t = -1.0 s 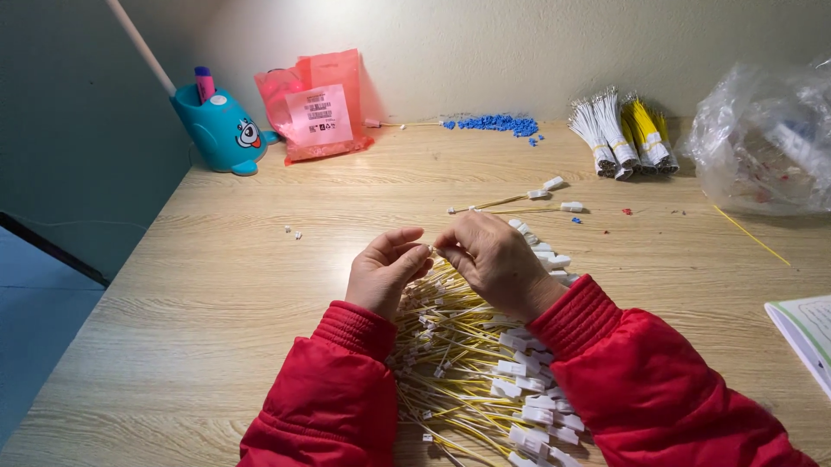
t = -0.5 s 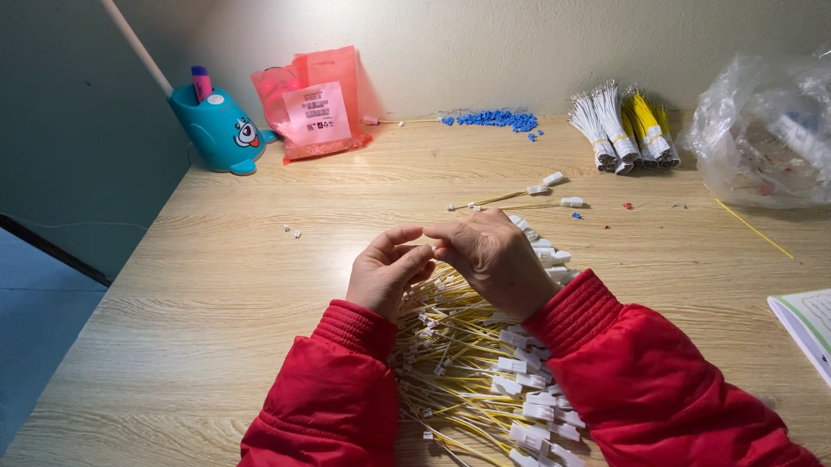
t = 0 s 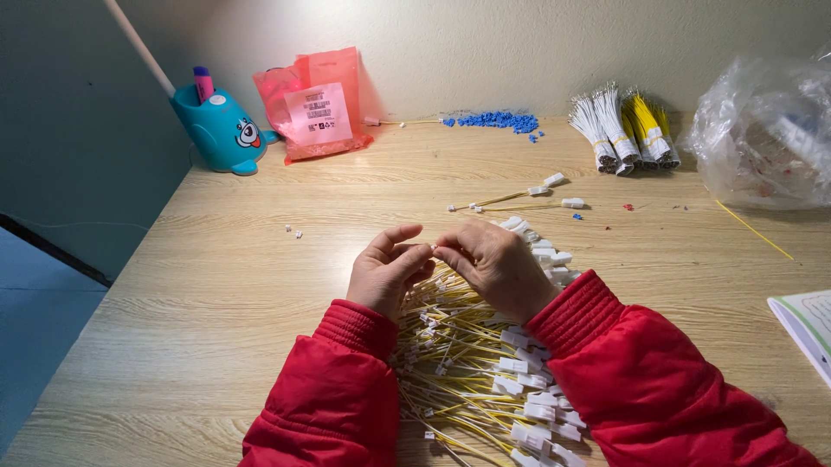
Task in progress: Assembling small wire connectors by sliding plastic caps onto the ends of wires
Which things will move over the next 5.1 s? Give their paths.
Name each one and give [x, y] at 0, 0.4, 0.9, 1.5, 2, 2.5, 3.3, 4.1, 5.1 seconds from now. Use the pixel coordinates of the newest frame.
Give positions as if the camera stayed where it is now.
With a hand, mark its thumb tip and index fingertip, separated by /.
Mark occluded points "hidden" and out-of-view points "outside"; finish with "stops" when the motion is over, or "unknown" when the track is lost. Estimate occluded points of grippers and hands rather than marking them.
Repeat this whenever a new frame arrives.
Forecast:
yellow wire assembly with white connectors: [438, 253] [439, 254] [441, 255] [444, 256] [441, 256] [472, 237] hidden hidden hidden
yellow wire with single white connector: [536, 206] [536, 206] [536, 206] [536, 206] [536, 206] [532, 205] [477, 238] [465, 240] [465, 241]
right hand: [433, 251]/[433, 251] [433, 251]/[437, 255] [433, 255]/[433, 257] [447, 257]/[442, 255] [447, 258]/[443, 255] [564, 197]/[560, 196] [525, 230]/[527, 226] [617, 209]/[615, 208] [581, 220]/[582, 213]

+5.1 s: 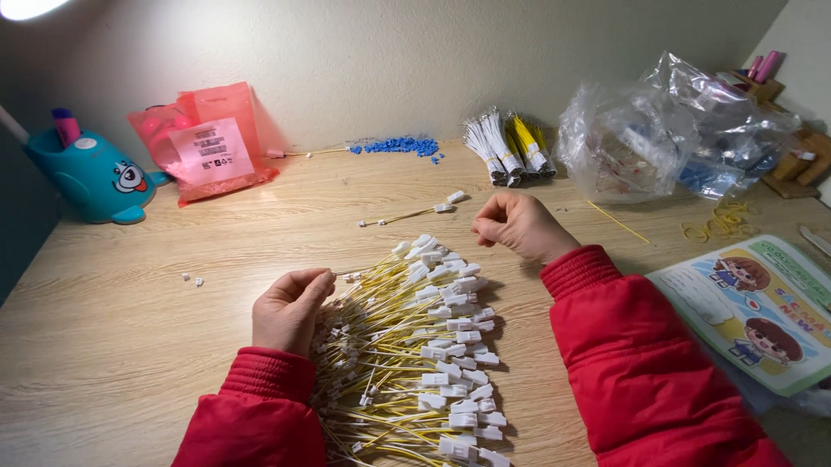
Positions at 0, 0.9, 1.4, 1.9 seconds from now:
yellow wire with single white connector: [374, 265] [359, 277] stops
right hand: [476, 231]/[476, 224] [346, 284]/[349, 272] [339, 279]/[337, 271] [347, 279]/[346, 267]

